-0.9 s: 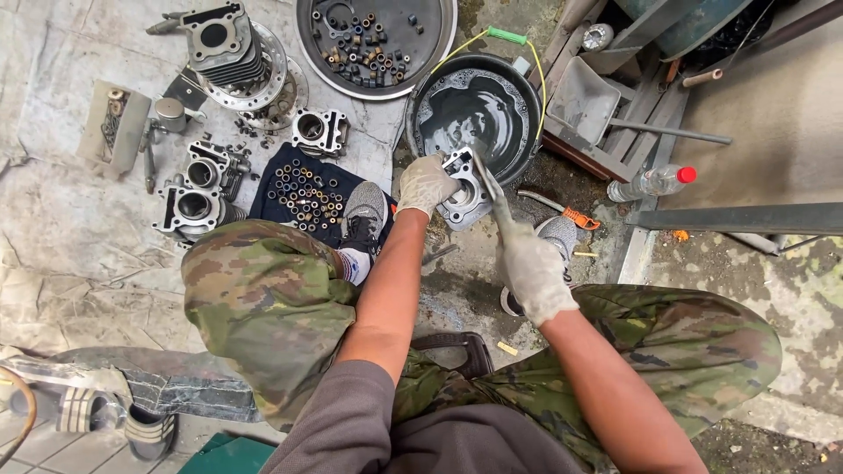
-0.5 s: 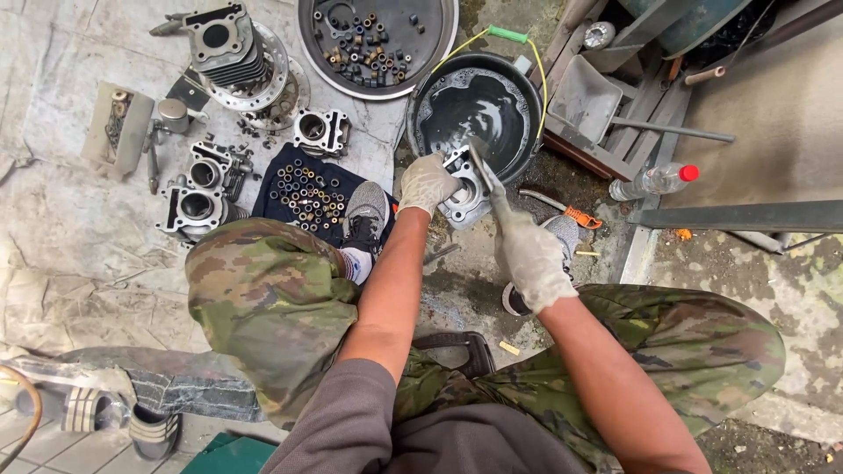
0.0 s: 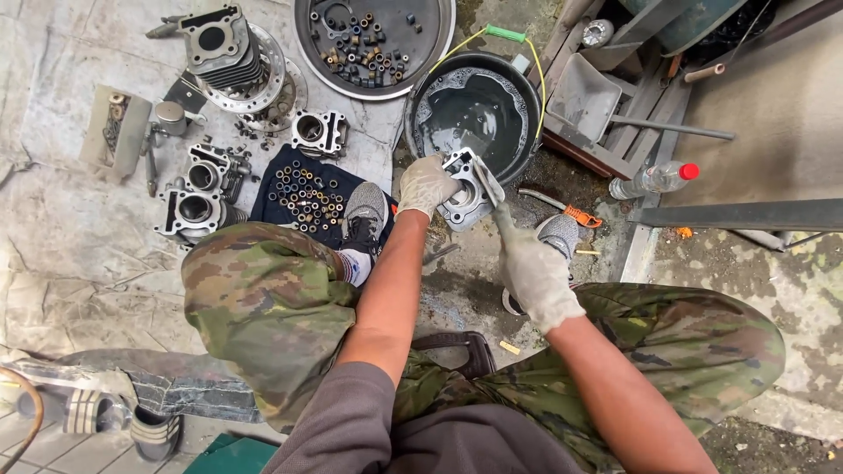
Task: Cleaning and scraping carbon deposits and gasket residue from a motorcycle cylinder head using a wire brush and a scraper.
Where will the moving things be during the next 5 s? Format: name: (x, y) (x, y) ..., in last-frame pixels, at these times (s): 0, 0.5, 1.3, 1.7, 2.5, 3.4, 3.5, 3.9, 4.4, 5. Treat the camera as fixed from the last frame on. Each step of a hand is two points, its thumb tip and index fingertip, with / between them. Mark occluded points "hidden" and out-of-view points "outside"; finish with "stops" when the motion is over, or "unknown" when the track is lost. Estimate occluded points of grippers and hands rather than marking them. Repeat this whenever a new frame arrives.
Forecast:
long-handled wire brush: (495, 200) (498, 217) (494, 202) (490, 195) (495, 208) (507, 219) (503, 196) (511, 206) (509, 199) (507, 223)
right hand: (506, 246)/(497, 203) (515, 264)/(504, 222) (507, 250)/(497, 205) (494, 241)/(490, 198) (496, 245)/(494, 212) (513, 260)/(509, 222) (508, 244)/(503, 204) (514, 252)/(511, 214) (511, 239)/(512, 201) (515, 270)/(509, 225)

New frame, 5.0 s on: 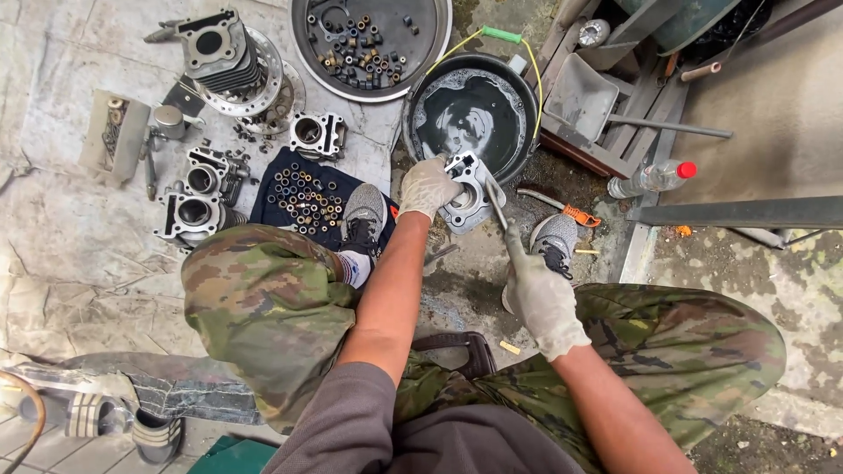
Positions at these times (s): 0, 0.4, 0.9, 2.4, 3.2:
long-handled wire brush: (504, 222) (499, 223) (495, 219) (503, 194) (506, 193)
right hand: (513, 270)/(506, 225) (506, 267)/(499, 222) (501, 259)/(497, 216) (506, 236)/(509, 209) (507, 233)/(508, 204)

